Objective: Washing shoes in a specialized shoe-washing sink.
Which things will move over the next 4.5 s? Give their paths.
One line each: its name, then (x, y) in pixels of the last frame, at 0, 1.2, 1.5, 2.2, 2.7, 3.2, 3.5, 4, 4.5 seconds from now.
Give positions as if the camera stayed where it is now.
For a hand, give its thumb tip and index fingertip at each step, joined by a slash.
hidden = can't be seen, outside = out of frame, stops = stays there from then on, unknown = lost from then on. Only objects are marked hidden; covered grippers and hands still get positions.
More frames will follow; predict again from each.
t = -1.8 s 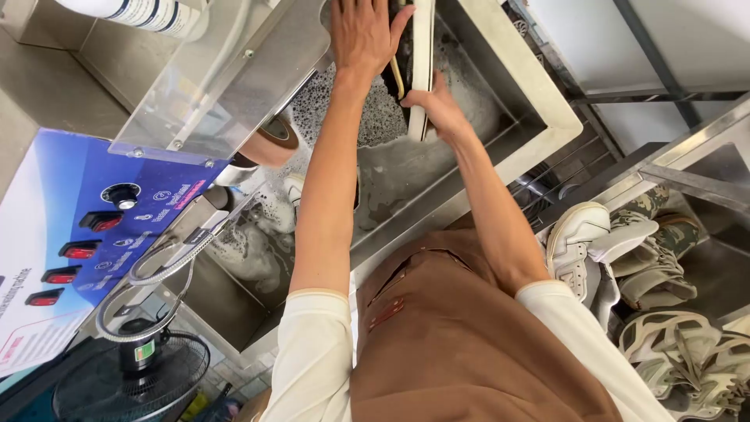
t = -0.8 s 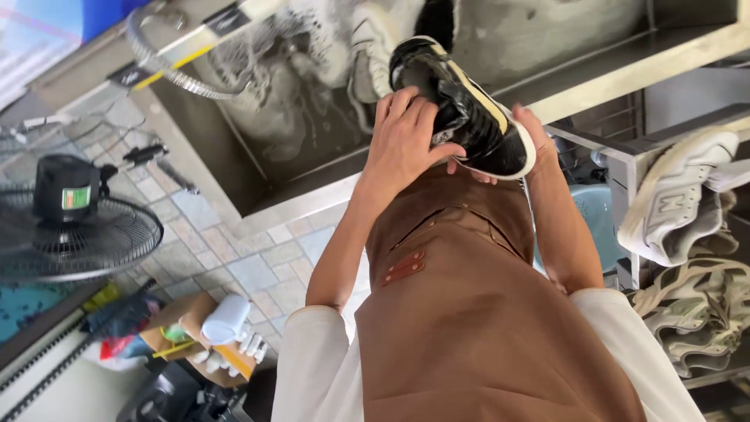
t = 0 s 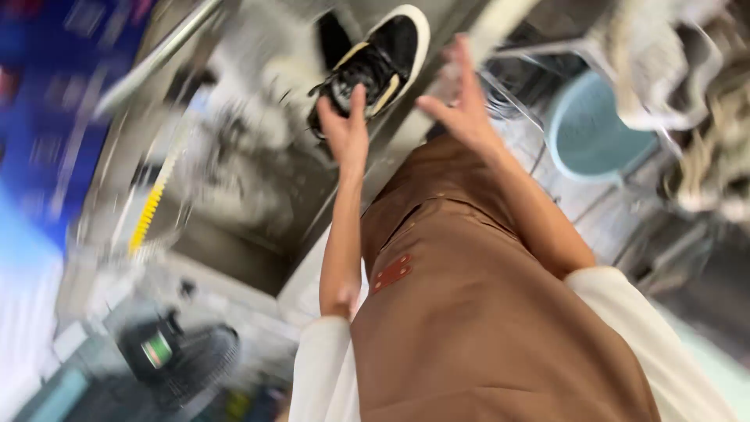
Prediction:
black sneaker with cream stripe: (373, 70) outside outside outside outside outside outside outside outside
left hand: (360, 85)/(345, 86) (399, 85)/(393, 92) (400, 90)/(400, 100) (398, 100)/(396, 107) (398, 96)/(396, 105) (400, 93)/(398, 103) (397, 89)/(395, 97) (375, 99)/(375, 109) (370, 105)/(371, 114)
right hand: (429, 96)/(458, 39) outside outside outside outside outside outside outside outside

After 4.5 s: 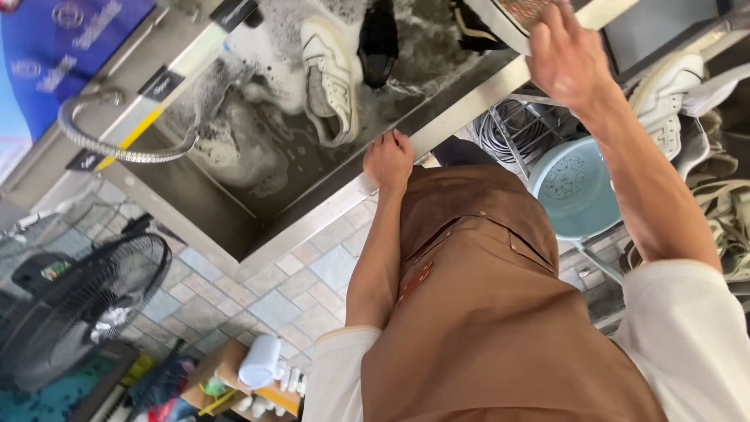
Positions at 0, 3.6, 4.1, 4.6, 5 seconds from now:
white New Balance sneaker: (330, 80) (330, 80) (286, 33) (263, 58) (237, 67)
left hand: (394, 132)/(393, 140) (236, 67)/(228, 63) (319, 75)/(304, 76) (230, 71)/(248, 63) (196, 88)/(222, 70)

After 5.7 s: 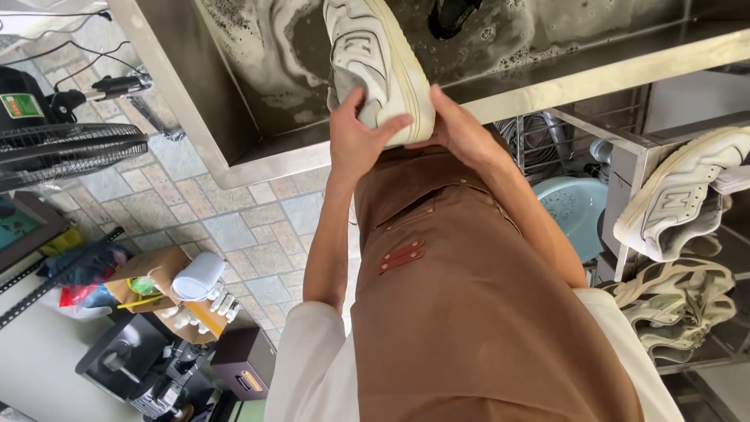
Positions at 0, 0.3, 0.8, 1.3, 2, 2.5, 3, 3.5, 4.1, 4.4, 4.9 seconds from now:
black sneaker with cream stripe: (452, 16) (452, 16) (452, 16) (452, 16) (452, 16) outside (430, 40) (379, 23) (310, 3) outside outside
white New Balance sneaker: (377, 68) (385, 74) (414, 55) (384, 57) (345, 30) (345, 30) (345, 30) (345, 30) hidden hidden hidden
left hand: (405, 111)/(382, 94) (405, 127)/(384, 118) (388, 151)/(392, 144) (350, 135)/(354, 130) (419, 58)/(426, 39) (467, 52)/(462, 41) (427, 39)/(423, 56) (385, 56)/(378, 65) outside outside outside
right hand: (435, 88)/(405, 97) (414, 102)/(397, 108) (454, 105)/(403, 91) (438, 78)/(426, 69) (537, 98)/(565, 68) (571, 102)/(594, 55) (525, 42)/(516, 49) (404, 27)/(386, 36) (329, 37)/(319, 37) (323, 28)/(316, 28) outside

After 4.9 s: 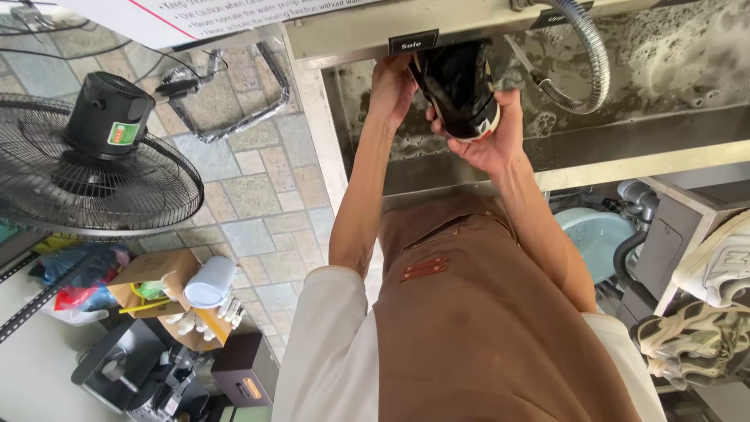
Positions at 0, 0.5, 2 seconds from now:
left hand: (407, 49)/(414, 50) (387, 45)/(417, 42) (395, 52)/(420, 41)
right hand: (498, 86)/(437, 86) (486, 99)/(421, 96) (436, 127)/(469, 107)

